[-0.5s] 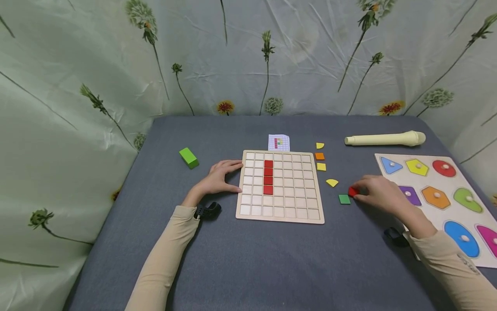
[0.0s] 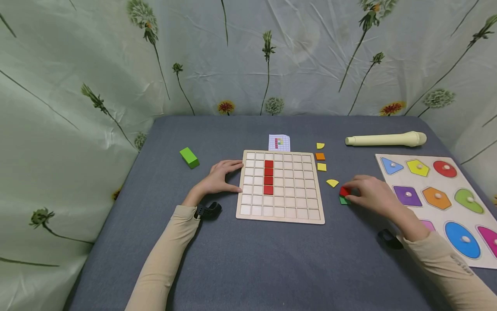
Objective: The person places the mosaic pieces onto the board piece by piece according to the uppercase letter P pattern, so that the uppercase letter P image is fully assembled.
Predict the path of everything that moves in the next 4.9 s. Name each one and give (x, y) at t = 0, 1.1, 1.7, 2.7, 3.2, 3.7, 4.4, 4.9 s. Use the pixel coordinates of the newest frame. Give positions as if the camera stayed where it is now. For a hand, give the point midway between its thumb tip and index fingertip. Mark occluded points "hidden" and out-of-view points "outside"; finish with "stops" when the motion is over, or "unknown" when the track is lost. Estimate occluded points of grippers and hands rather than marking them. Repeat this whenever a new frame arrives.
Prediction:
red square tile: (344, 192) (314, 193) (294, 193) (274, 200) (268, 200) stops
right hand: (344, 194) (312, 194) (292, 195) (272, 203) (266, 203) (267, 201) (285, 184) (302, 170)

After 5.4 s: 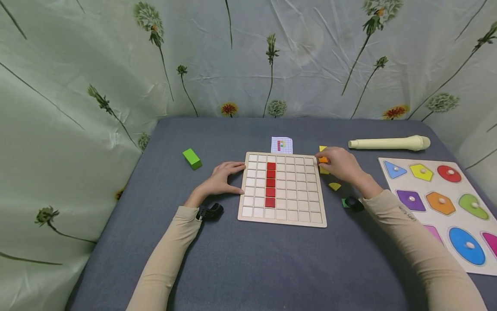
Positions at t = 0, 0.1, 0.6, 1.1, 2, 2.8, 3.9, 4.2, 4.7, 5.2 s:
orange square tile: (323, 160) (323, 160) (323, 159) (323, 160) (319, 162) (306, 165) (289, 167) (286, 167) (282, 167) (281, 167)
right hand: (316, 161) (318, 161) (322, 161) (324, 161) (320, 163) (305, 165) (289, 167) (286, 167) stops

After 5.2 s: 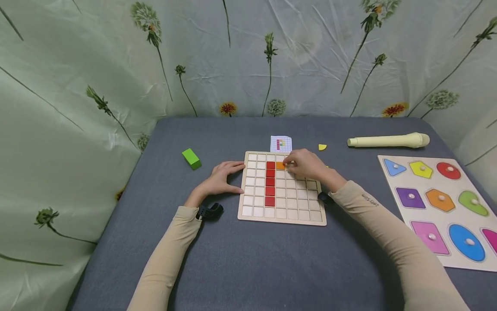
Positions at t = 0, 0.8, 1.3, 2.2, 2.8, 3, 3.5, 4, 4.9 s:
green square tile: (346, 201) (346, 201) (346, 201) (347, 201) (346, 200) (344, 200) (336, 195) (322, 189) (294, 182)
right hand: (284, 167) (305, 168) (321, 176) (347, 195) (347, 203) (345, 203) (338, 196) (322, 191) (293, 184)

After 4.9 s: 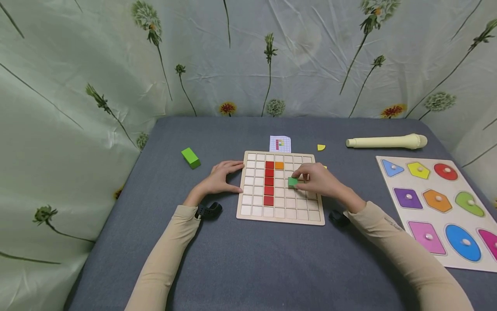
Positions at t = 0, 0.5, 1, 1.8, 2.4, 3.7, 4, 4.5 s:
green square tile: (293, 182) (285, 182) (280, 182) stops
right hand: (291, 183) (284, 184) (279, 184) (286, 174) (304, 159) (317, 152) stops

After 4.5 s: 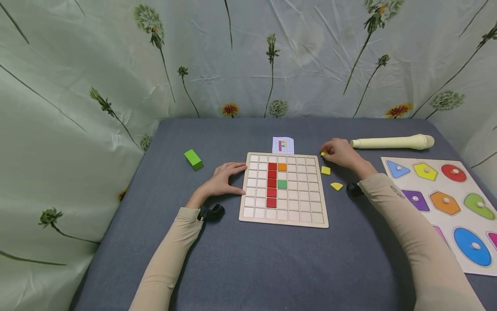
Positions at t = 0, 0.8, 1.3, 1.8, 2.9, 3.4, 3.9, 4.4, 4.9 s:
yellow quarter-circle tile: (323, 154) (314, 160) (307, 163) (298, 166) (292, 168) stops
right hand: (322, 154) (311, 160) (304, 163) (296, 167) (289, 168) (304, 162) (318, 164) (325, 171) (325, 170)

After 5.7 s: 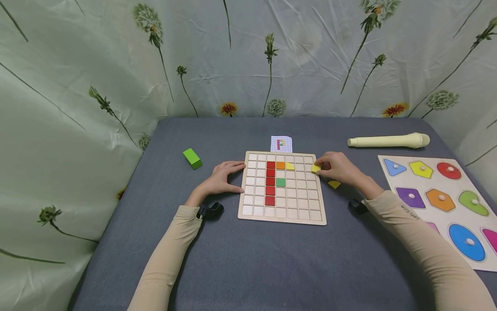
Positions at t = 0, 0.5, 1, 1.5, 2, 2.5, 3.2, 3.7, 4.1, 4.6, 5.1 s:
yellow square tile: (316, 168) (308, 171) (301, 173) (295, 174) (290, 174) stops
right hand: (315, 170) (306, 173) (299, 174) (293, 176) (288, 175) (300, 172) (325, 181) (329, 184) stops

